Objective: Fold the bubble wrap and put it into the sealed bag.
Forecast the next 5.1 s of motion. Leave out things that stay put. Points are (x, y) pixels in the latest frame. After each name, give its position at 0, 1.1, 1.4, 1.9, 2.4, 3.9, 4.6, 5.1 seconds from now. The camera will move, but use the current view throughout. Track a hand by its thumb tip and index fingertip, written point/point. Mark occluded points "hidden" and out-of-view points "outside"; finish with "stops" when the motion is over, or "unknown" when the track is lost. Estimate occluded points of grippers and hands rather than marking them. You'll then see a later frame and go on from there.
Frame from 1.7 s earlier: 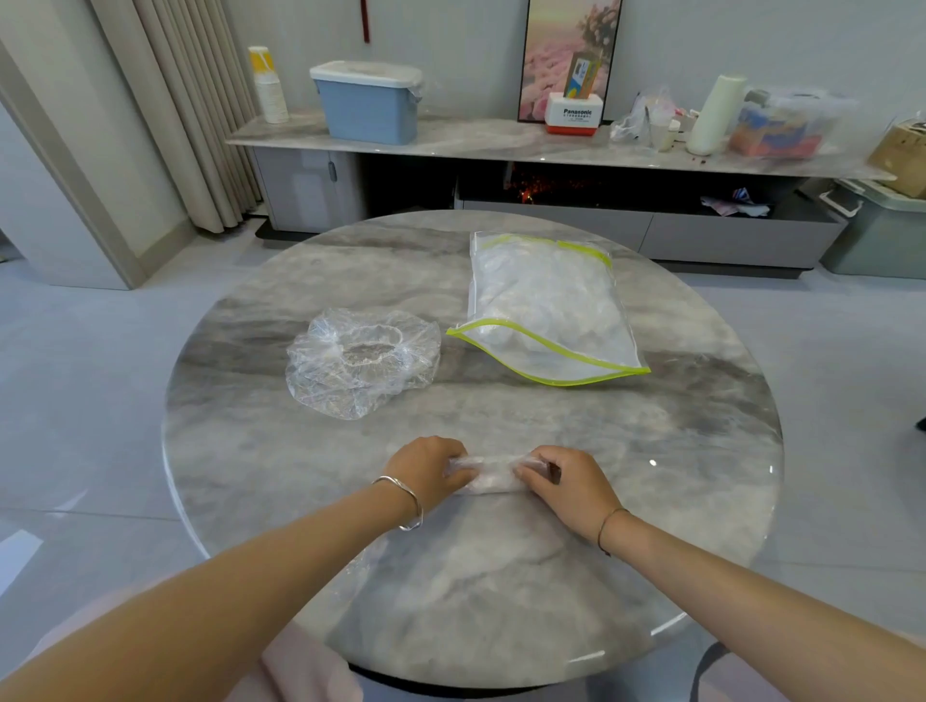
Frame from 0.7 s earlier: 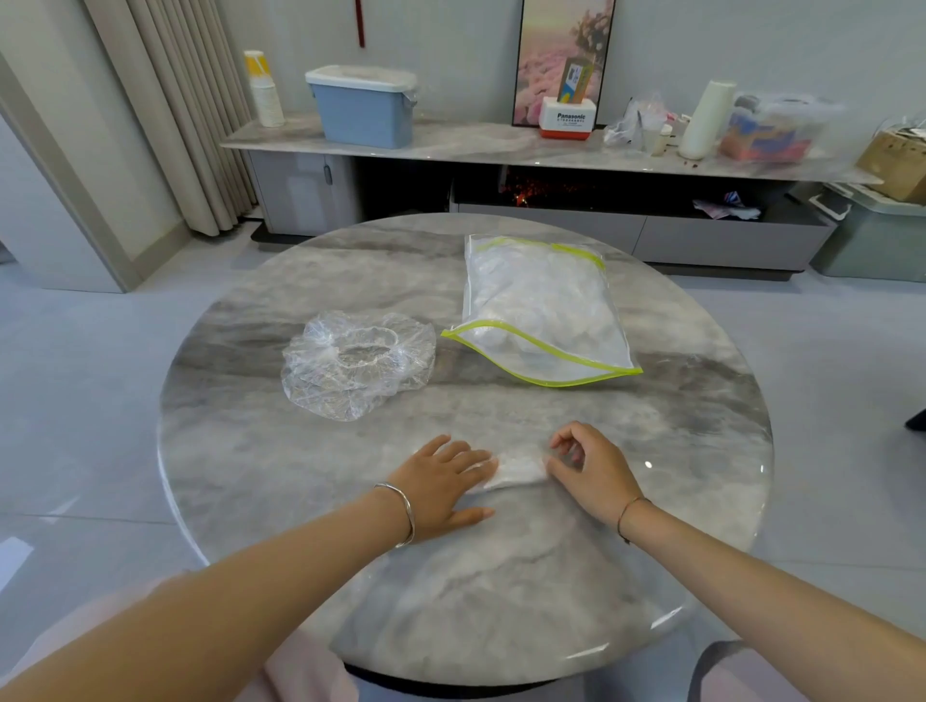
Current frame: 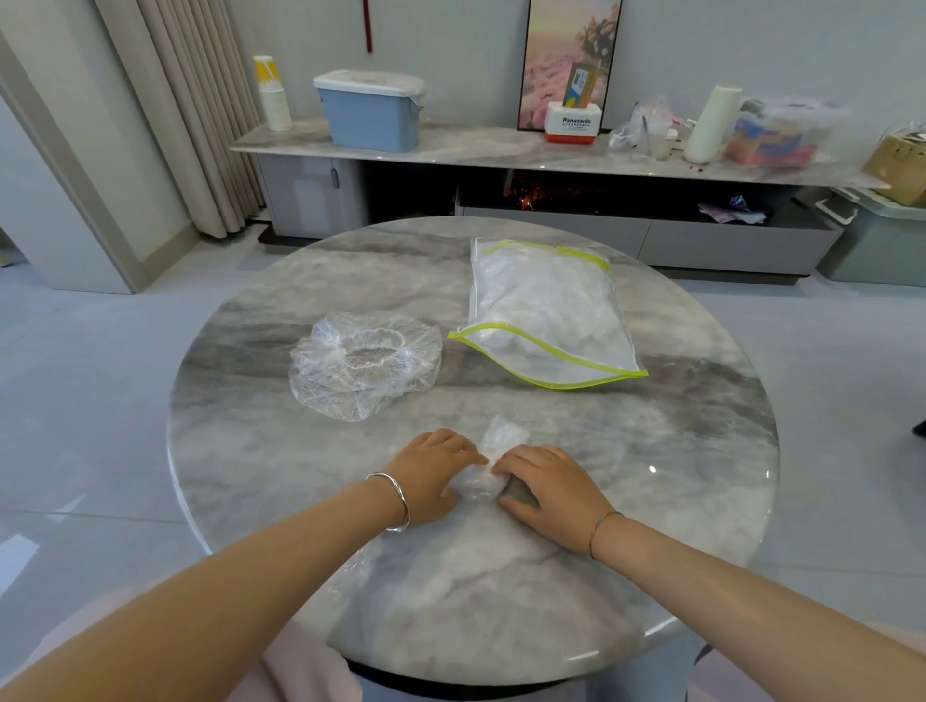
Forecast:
clear plastic wrap cover: (493, 456) (498, 439) (509, 422) hidden hidden hidden hidden hidden
clear plastic wrap cover: (365, 363) (365, 363) (365, 363) (365, 363) (365, 363) (457, 399) (500, 484) (501, 493)
left hand: (459, 485)/(491, 450) (494, 413)/(484, 434) (505, 402)/(500, 414) (478, 353)/(488, 362) (468, 365)/(470, 376) (479, 461)/(481, 450) (451, 460)/(448, 464) (491, 494)/(483, 483)
right hand: (500, 495)/(494, 474) (505, 436)/(514, 419) (517, 418)/(514, 409) (541, 380)/(556, 352) (550, 363)/(565, 336) (529, 460)/(513, 400) (550, 449)/(556, 457) (522, 477)/(512, 437)

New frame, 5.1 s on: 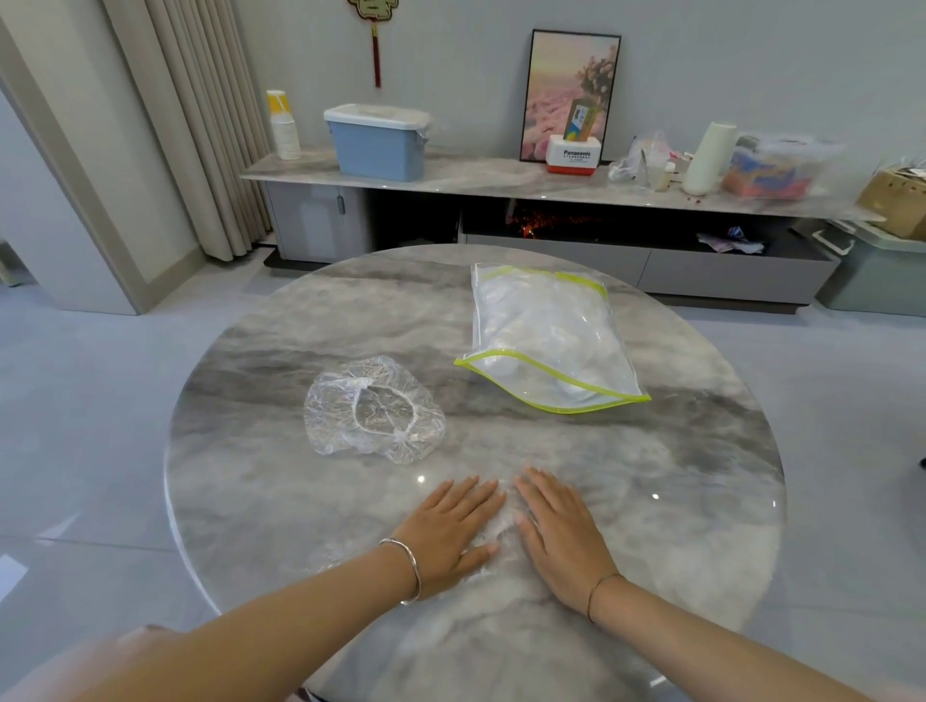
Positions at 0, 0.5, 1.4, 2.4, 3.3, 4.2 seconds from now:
clear plastic wrap cover: (502, 528) (504, 525) (494, 489) (507, 508) (501, 511) (508, 501)
left hand: (492, 529)/(483, 516) (503, 548)/(506, 481) (453, 517)/(458, 497) (499, 535)/(493, 512) (480, 502)/(476, 475) (491, 510)/(506, 491)
right hand: (523, 512)/(514, 469) (523, 517)/(508, 469) (522, 492)/(515, 507) (504, 542)/(509, 473) (522, 505)/(537, 505) (545, 508)/(519, 496)

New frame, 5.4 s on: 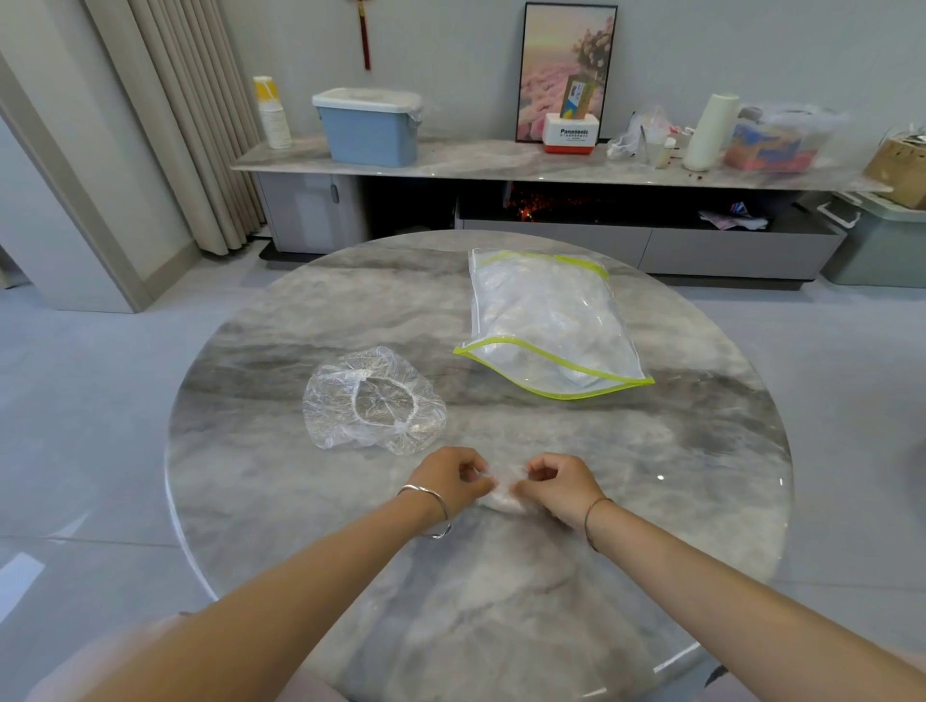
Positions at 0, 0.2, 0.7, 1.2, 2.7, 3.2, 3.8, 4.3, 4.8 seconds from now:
clear plastic wrap cover: (502, 494) (511, 437) hidden hidden hidden hidden hidden hidden hidden
clear plastic wrap cover: (373, 401) (373, 401) (373, 401) (373, 401) (507, 494) (525, 497) (494, 500) (486, 494) (498, 484)
left hand: (491, 481)/(485, 477) (489, 437)/(488, 433) (488, 373)/(504, 387) (492, 379)/(497, 396) (456, 480)/(450, 495) (497, 486)/(512, 483) (456, 483)/(478, 463) (428, 488)/(471, 467) (459, 487)/(444, 499)
right hand: (512, 487)/(522, 477) (518, 454)/(535, 443) (551, 382)/(550, 365) (546, 380)/(553, 351) (557, 472)/(567, 516) (542, 472)/(550, 477) (535, 537)/(516, 492) (496, 515)/(488, 523) (542, 479)/(543, 482)

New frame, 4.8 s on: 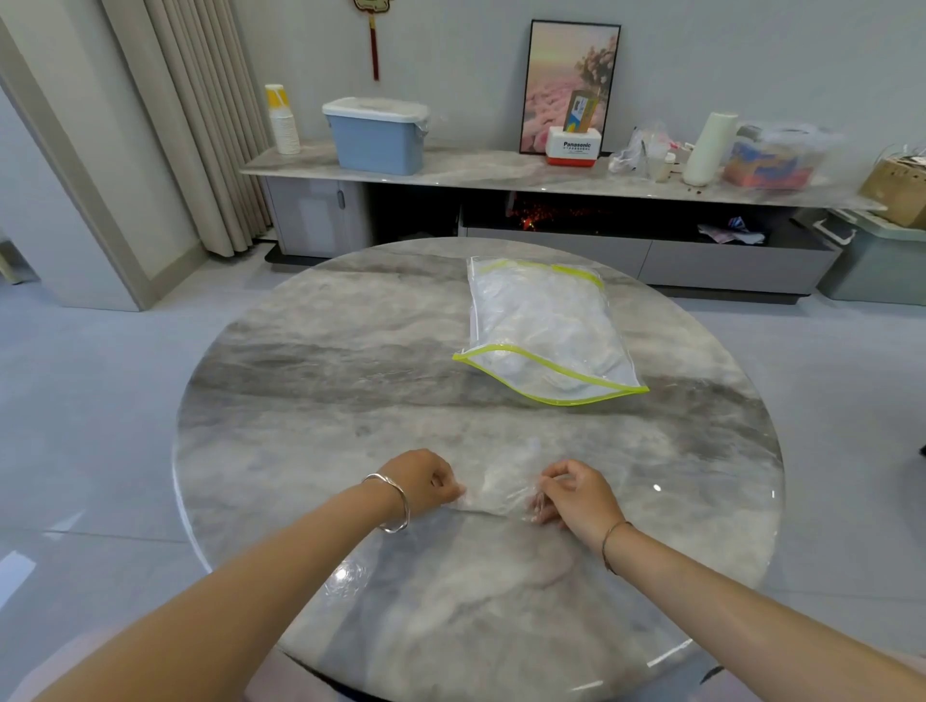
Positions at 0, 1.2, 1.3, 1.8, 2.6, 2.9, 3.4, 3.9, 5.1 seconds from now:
clear plastic wrap cover: (498, 483) (494, 489) (493, 493) (511, 505) (494, 501) (493, 505) (504, 511) (507, 494) (534, 351)
left hand: (459, 485)/(445, 497) (477, 478)/(472, 472) (474, 479)/(467, 480) (499, 528)/(511, 483) (497, 537)/(503, 491) (491, 557)/(500, 486) (492, 497)/(479, 504) (508, 468)/(494, 483) (466, 363)/(474, 371)
right hand: (541, 479)/(542, 482) (513, 502)/(514, 493) (510, 495)/(521, 503) (514, 492)/(527, 488) (510, 530)/(507, 509) (516, 528)/(505, 518) (502, 500)/(522, 502) (505, 483)/(518, 481) (532, 372)/(534, 350)

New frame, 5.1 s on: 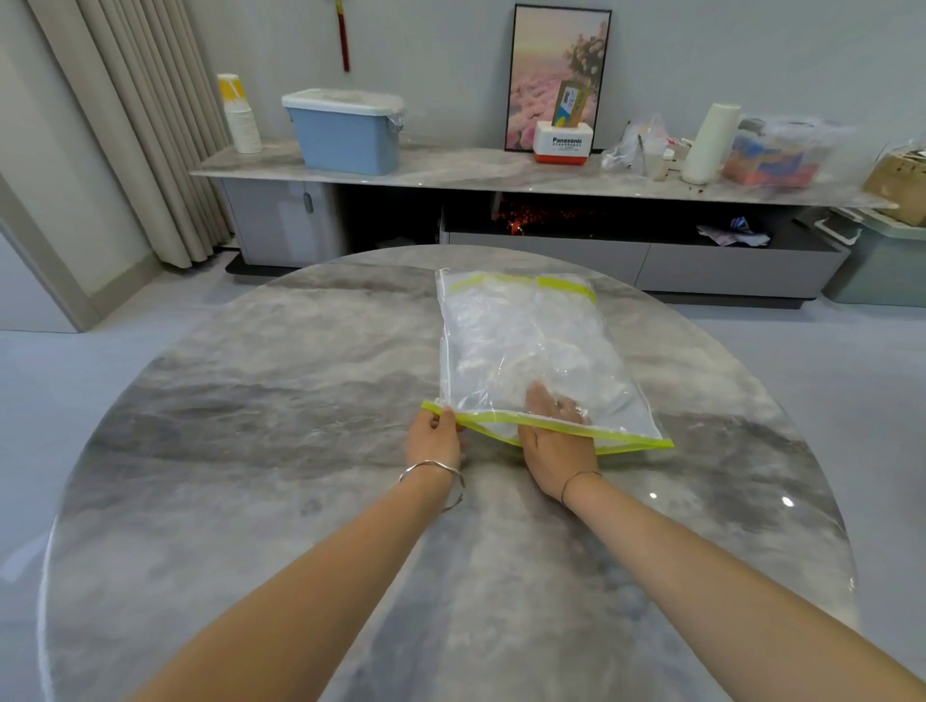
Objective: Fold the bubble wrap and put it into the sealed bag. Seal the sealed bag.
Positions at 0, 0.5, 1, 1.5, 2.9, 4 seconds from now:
zip bag with green seal: (534, 359) (504, 394) (505, 355) (553, 347) (587, 370) (519, 492)
left hand: (446, 408)/(455, 420) (381, 414)/(401, 421) (528, 327)/(472, 225) (805, 191)/(745, 199) (404, 250)/(382, 261) (515, 528)/(499, 446)
right hand: (528, 418)/(529, 386) (609, 511)/(605, 450) (675, 298)/(652, 312) (816, 210)/(760, 209) (729, 278)/(714, 287) (533, 483)/(544, 432)

